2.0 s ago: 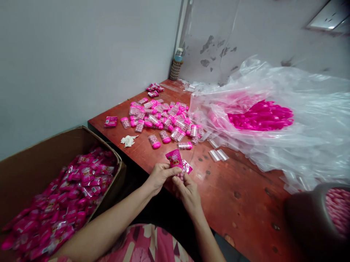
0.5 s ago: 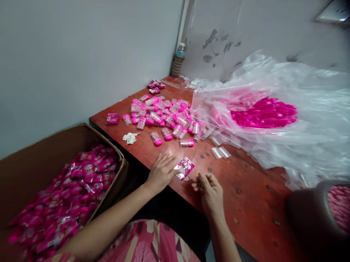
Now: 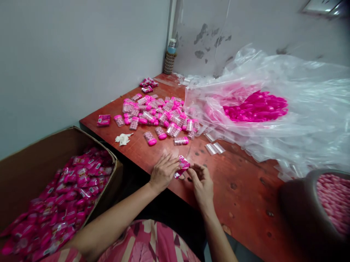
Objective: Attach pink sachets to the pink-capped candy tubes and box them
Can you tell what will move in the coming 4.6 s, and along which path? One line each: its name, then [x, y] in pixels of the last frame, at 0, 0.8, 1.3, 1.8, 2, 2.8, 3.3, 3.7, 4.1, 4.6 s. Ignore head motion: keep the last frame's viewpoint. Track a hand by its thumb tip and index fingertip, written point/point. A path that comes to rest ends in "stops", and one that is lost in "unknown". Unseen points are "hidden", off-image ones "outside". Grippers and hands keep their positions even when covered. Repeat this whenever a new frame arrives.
pink sachet: [182, 164] [167, 168] [153, 155] [165, 156] [169, 156] [167, 158] [167, 165] [96, 163] hidden hidden
pink-capped candy tube: [181, 141] [177, 139] [179, 153] [172, 171] [174, 172] [173, 173] [169, 174] [101, 158] hidden hidden
left hand: [178, 169]/[184, 164] [166, 166]/[165, 172] [152, 152]/[153, 153] [167, 157]/[168, 161] [173, 163]/[173, 165] [174, 168]/[175, 171] [172, 173]/[172, 179] [130, 161]/[137, 153] [180, 168]/[185, 162] [178, 169]/[181, 160]
right hand: [190, 169]/[193, 166] [176, 135]/[187, 142] [175, 155]/[176, 156] [171, 174]/[169, 175] [173, 175]/[171, 178] [176, 182]/[178, 177] [172, 182]/[174, 178] [187, 173]/[187, 171] [196, 176]/[193, 175] [186, 164]/[190, 158]

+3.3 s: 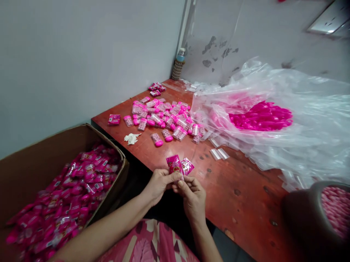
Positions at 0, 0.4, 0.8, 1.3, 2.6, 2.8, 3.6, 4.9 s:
pink sachet: [175, 165] [111, 158] hidden hidden hidden hidden hidden hidden
pink-capped candy tube: [177, 173] [116, 153] hidden hidden hidden hidden hidden hidden
pink sachet: hidden [185, 167] [185, 167] [191, 163] [158, 152] [166, 153] [176, 155] [171, 160]
pink-capped candy tube: [157, 140] [157, 140] [157, 140] [157, 140] [169, 166] [172, 169] [177, 173] [175, 174]
left hand: [180, 173]/[180, 178] [142, 159]/[147, 151] [186, 169]/[191, 164] [186, 169]/[188, 161] [157, 151]/[157, 153] [166, 153]/[165, 158] [181, 165]/[178, 171] [176, 166]/[177, 172]
right hand: [180, 181]/[181, 178] [194, 174]/[193, 172] [202, 178]/[199, 177] [193, 166]/[197, 160] [168, 170]/[170, 169] [172, 170]/[173, 171] [179, 172]/[179, 174] [179, 177]/[181, 173]

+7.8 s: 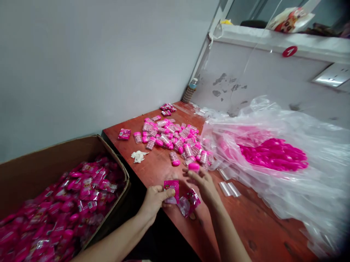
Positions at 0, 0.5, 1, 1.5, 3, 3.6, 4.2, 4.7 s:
pink sachet: [171, 191] [182, 198] [185, 206] [184, 215] hidden [160, 223] [142, 215] [140, 216]
pink-capped candy tube: [193, 171] [198, 192] [202, 199] [201, 209] hidden [177, 213] [156, 204] [156, 202]
left hand: [176, 190]/[174, 195] [161, 217]/[163, 215] unknown
right hand: [188, 171]/[186, 169] [188, 192]/[191, 189] [192, 200]/[195, 197] [191, 208]/[194, 203] unknown

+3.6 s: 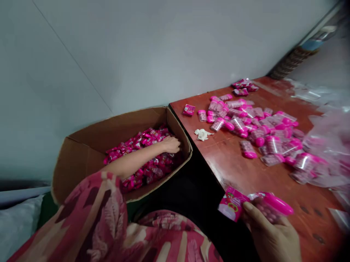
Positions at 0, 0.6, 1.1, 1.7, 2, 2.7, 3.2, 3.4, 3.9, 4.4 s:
pink sachet: [233, 204] [213, 187] [212, 187] [267, 213] [282, 220] [276, 203] [283, 206] [293, 210] [300, 211] [306, 215]
pink-capped candy tube: [272, 208] [243, 188] [244, 185] [320, 225] [332, 230] [307, 245] [296, 240] [290, 235] [296, 238] [306, 241]
left hand: [180, 149]/[180, 147] [146, 160]/[146, 153] [148, 162]/[149, 161] [272, 213]/[265, 216] [288, 219]/[282, 223] [282, 197]/[271, 200] [290, 201]/[279, 206] [301, 209]/[289, 214] [324, 236]/[309, 237] [333, 245]/[317, 243]
right hand: [243, 201]/[251, 200] [221, 184]/[228, 185] [221, 182]/[227, 179] [287, 214]/[294, 219] [302, 221]/[309, 226] [302, 248]/[287, 240] [291, 240]/[279, 232] [287, 235]/[274, 229] [286, 235]/[282, 239] [291, 236]/[284, 238]

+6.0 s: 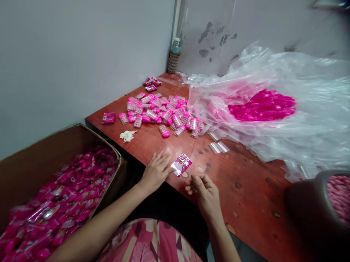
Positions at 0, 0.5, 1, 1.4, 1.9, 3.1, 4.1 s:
pink sachet: [182, 164] [185, 164] [182, 165] [170, 159] [160, 150] [175, 151] [178, 153]
pink-capped candy tube: hidden [193, 124] [193, 124] [193, 124] [194, 129] [180, 168] [181, 169]
left hand: [173, 169]/[172, 155] [180, 163]/[184, 157] [181, 163]/[184, 167] [170, 156]/[171, 163] [157, 147]/[159, 148] [179, 157]/[179, 160] [184, 163]/[185, 170]
right hand: [196, 177]/[192, 181] [195, 168]/[195, 164] [185, 161]/[189, 156] [189, 140]/[193, 137] [188, 130]/[190, 133] [176, 173]/[177, 174] [180, 171]/[179, 177]

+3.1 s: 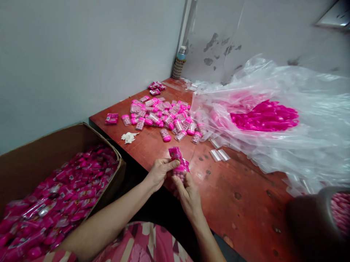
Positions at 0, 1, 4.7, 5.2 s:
pink sachet: [176, 156] [179, 158] [183, 164] [173, 163]
pink-capped candy tube: [179, 173] [180, 174] [188, 185] [181, 185]
left hand: [180, 162]/[179, 165] [184, 169]/[185, 176] [190, 175]/[187, 184] [179, 164]/[179, 166]
right hand: [176, 178]/[176, 179] [179, 176]/[178, 183] [191, 196]/[186, 196] [187, 194]/[184, 194]

